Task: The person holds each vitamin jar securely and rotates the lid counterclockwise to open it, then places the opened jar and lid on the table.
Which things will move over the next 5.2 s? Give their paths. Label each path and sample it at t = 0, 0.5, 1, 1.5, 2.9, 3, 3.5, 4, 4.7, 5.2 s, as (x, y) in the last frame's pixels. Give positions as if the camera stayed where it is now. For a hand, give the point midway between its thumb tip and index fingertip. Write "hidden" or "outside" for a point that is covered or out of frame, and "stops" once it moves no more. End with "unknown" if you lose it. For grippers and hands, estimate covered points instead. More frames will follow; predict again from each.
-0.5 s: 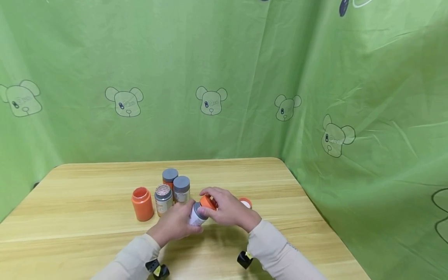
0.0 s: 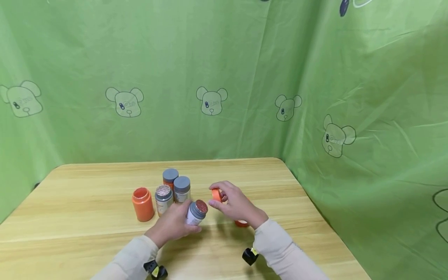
gray vitamin jar with foil seal: (195, 214) (192, 214) (187, 214) (186, 213) (176, 209) (175, 209) (174, 207) (174, 208) (174, 202) (174, 202)
orange jar lid: (217, 195) (232, 189) (244, 188) (246, 191) (241, 193) stops
gray vitamin jar with white label: (182, 194) (182, 194) (182, 194) (182, 194) (182, 194) (182, 194) (182, 194) (182, 194) (186, 198) (198, 202)
gray jar lid with orange rim: (181, 184) (181, 184) (181, 184) (181, 184) (181, 184) (181, 184) (181, 184) (181, 184) (184, 184) (198, 187)
left hand: (209, 216) (206, 215) (203, 212) (201, 214) (188, 206) (187, 205) (185, 203) (184, 204) (191, 227) (202, 223)
right hand: (220, 194) (239, 188) (254, 190) (257, 193) (252, 192) (250, 189) (216, 183) (198, 184) (195, 186) (205, 184)

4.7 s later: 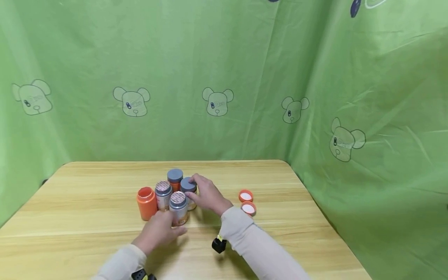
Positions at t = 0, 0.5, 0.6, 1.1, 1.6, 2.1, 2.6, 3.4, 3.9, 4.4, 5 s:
gray vitamin jar with white label: (190, 199) (202, 203) (205, 205) (208, 214) (205, 218) stops
gray jar lid with orange rim: (188, 184) (202, 188) (205, 191) (213, 199) (212, 205) (213, 208) stops
left hand: (194, 229) (205, 224) (207, 223) (218, 214) (221, 220) (218, 221) stops
right hand: (199, 186) (209, 185) (212, 187) (216, 193) (216, 202) (220, 205) (218, 205) stops

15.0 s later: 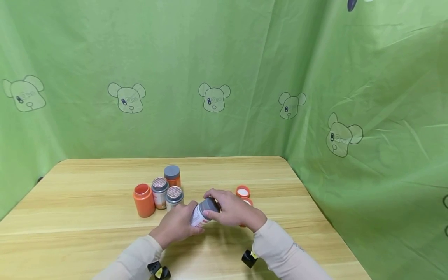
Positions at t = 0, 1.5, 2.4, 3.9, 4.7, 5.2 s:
gray vitamin jar with white label: (200, 215) (173, 217) (164, 215) (164, 214) (161, 211) (161, 211)
gray jar lid with orange rim: (211, 205) (239, 187) (242, 180) (237, 181) stops
left hand: (212, 218) (190, 220) (180, 217) (179, 217) (170, 218) (169, 224)
right hand: (215, 204) (246, 185) (253, 182) (251, 180) (198, 170) (187, 175)

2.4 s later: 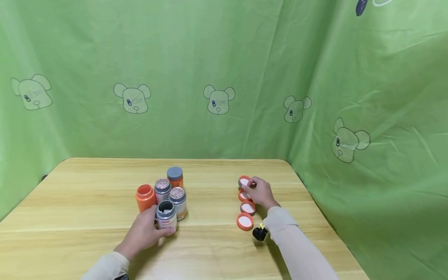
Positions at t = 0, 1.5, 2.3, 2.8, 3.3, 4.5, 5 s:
orange vitamin jar: (176, 183) (176, 183) (176, 183) (176, 183) (187, 185) (200, 209) (203, 212)
gray jar lid: (175, 173) (175, 173) (175, 173) (175, 173) (188, 173) (206, 192) (209, 198)
left hand: (182, 219) (181, 219) (172, 219) (170, 226) (172, 231) (215, 210) (217, 213)
right hand: (256, 186) (254, 183) (201, 172) (190, 177) (197, 174) (212, 190) (216, 194)

